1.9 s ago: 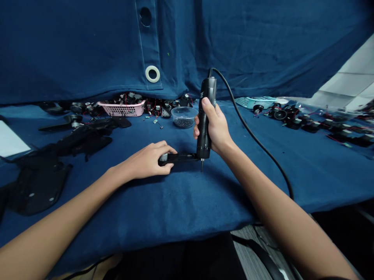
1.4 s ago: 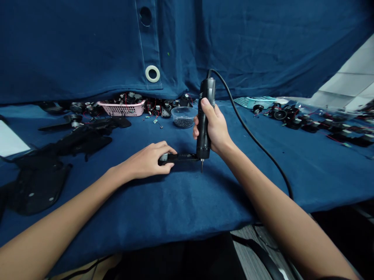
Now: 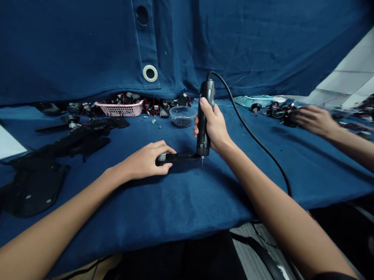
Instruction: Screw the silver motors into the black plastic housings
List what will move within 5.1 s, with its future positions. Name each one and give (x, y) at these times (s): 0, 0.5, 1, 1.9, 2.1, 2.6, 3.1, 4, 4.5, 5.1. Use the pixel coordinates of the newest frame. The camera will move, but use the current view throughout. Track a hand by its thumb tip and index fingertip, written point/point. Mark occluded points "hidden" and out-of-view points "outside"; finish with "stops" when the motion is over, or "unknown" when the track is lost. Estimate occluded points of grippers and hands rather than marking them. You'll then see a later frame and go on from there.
black corded electric screwdriver: (205, 121) (206, 133) (200, 142) (200, 137) stops
black housing with fitted motor: (177, 158) (176, 153) (169, 150) (165, 146) (165, 144) (166, 145) (174, 121) (191, 101) stops
silver motor on black base with red wires: hidden hidden (262, 126) (262, 126) (262, 126) (262, 126) (262, 126) (262, 126) (256, 123) (247, 119)
left hand: (170, 165)/(177, 156) (168, 161)/(176, 151) (157, 154)/(171, 147) (154, 151)/(167, 144) (152, 150)/(166, 143) (153, 150)/(166, 143) (159, 140)/(162, 123) (155, 138)/(160, 139) (153, 136)/(159, 138) (156, 139)/(161, 141)
right hand: (204, 98)/(201, 106) (204, 113)/(207, 120) (195, 132)/(206, 141) (176, 144)/(175, 145) (179, 141)/(175, 143) (182, 143)/(174, 144) (192, 115)/(193, 120) (196, 107)/(198, 106) (192, 107)/(193, 101) unknown

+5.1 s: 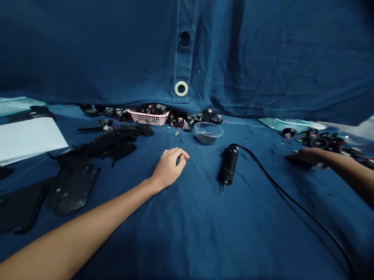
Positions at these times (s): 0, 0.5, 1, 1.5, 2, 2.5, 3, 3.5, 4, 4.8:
black corded electric screwdriver: (230, 166) (230, 166) (230, 166) (230, 166) (230, 166) (227, 167) (243, 159) (258, 159) stops
silver motor on black base with red wires: (286, 149) (276, 144) (196, 187) (206, 176) (204, 179) (196, 169) (212, 172) (204, 178) (206, 182) (207, 184)
black plastic housing with forked end: hidden hidden (153, 150) (155, 172) (155, 172) (155, 172) (155, 172) (155, 172) (165, 165) (183, 174)
left hand: (183, 156)/(188, 160) (146, 145)/(139, 141) (155, 155)/(156, 149) (206, 182)/(208, 165) (203, 190)/(207, 167) (198, 174)/(196, 156) (210, 176)/(205, 162) (208, 182)/(202, 172) (165, 167)/(167, 159) (173, 190)/(186, 178)

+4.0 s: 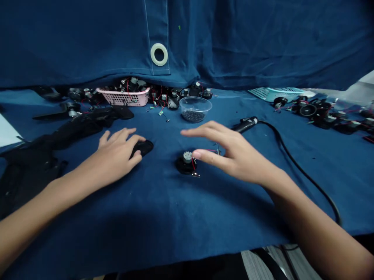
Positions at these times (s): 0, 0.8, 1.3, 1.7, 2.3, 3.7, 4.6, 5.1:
black plastic housing with forked end: (141, 148) (163, 156) (158, 159) (171, 170) (171, 170) (154, 162) (165, 165) (167, 166)
left hand: (143, 151)/(147, 142) (154, 174)/(169, 160) (161, 164)/(164, 150) (192, 166)/(194, 153) (194, 146)/(190, 150) (157, 175)/(164, 153) (175, 177)/(179, 165) (177, 177)/(183, 164)
right hand: (196, 156)/(186, 135) (191, 147)/(194, 151) (211, 127)/(204, 122) (250, 108)/(223, 109) (241, 115)/(215, 114) (188, 166)/(183, 157) (190, 165)/(188, 157) (190, 165)/(188, 157)

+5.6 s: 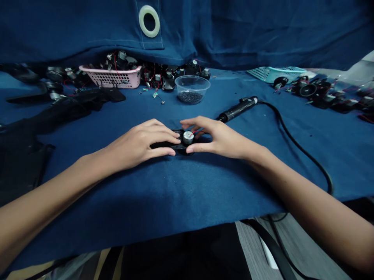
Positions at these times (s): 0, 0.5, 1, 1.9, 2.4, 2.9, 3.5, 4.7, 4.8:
black plastic housing with forked end: (165, 145) (165, 147) (171, 147) (170, 146) (172, 147) (173, 145) stops
left hand: (175, 153)/(182, 142) (171, 154)/(181, 144) (161, 147)/(182, 144) (158, 146)/(179, 143) (162, 149)/(181, 144) (162, 151)/(180, 146) (163, 149)/(179, 147) (159, 151)/(181, 145) (160, 151)/(181, 146)
right hand: (187, 151)/(182, 127) (187, 156)/(180, 131) (186, 144)/(184, 133) (185, 145)/(182, 131) (183, 155)/(178, 131) (187, 143)/(187, 137) (187, 152)/(180, 128) (186, 158)/(180, 130) (185, 156)/(180, 129)

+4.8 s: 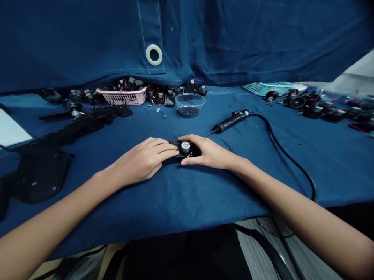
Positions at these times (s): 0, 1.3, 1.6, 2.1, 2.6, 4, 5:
black plastic housing with forked end: (172, 152) (173, 151) (173, 152) (168, 152) (168, 154) (164, 150) (167, 152)
left hand: (160, 158)/(178, 154) (161, 154)/(179, 151) (160, 154)/(178, 150) (177, 163)/(175, 139) (174, 162)/(173, 140) (171, 158)/(174, 147) (159, 154)/(172, 149)
right hand: (181, 163)/(178, 140) (184, 151)/(184, 146) (184, 151)/(184, 145) (181, 155)/(181, 147) (182, 156)/(180, 150) (176, 157)/(174, 140) (180, 150)/(181, 144)

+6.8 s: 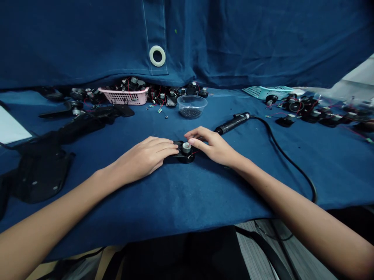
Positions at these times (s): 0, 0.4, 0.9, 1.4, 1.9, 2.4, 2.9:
right hand: (188, 142)/(185, 139) (193, 143)/(191, 142) (204, 129)/(200, 130) (204, 131)/(200, 130) stops

